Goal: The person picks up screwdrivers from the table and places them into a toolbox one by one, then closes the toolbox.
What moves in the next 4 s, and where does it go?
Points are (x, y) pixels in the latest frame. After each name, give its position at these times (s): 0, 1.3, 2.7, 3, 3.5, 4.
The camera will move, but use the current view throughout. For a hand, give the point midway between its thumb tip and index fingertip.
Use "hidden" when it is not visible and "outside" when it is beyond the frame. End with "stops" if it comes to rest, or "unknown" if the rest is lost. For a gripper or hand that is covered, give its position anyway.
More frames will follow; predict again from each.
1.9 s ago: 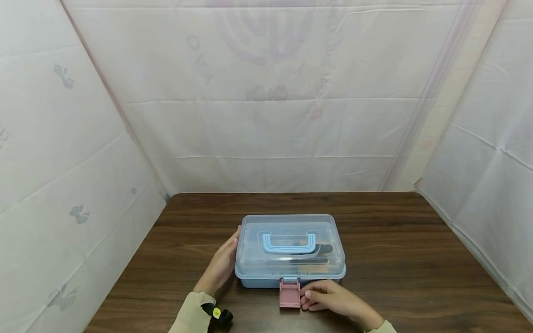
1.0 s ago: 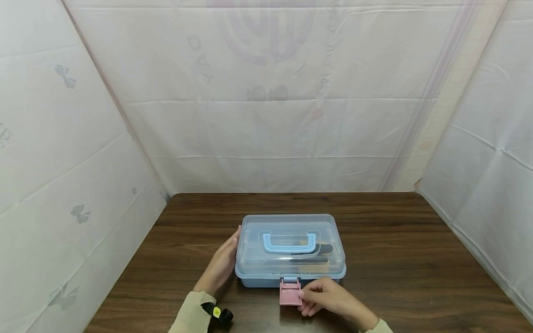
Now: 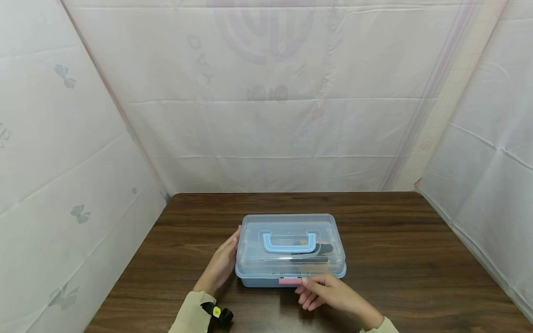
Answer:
right hand: (294, 291) (292, 283) (287, 298) stops

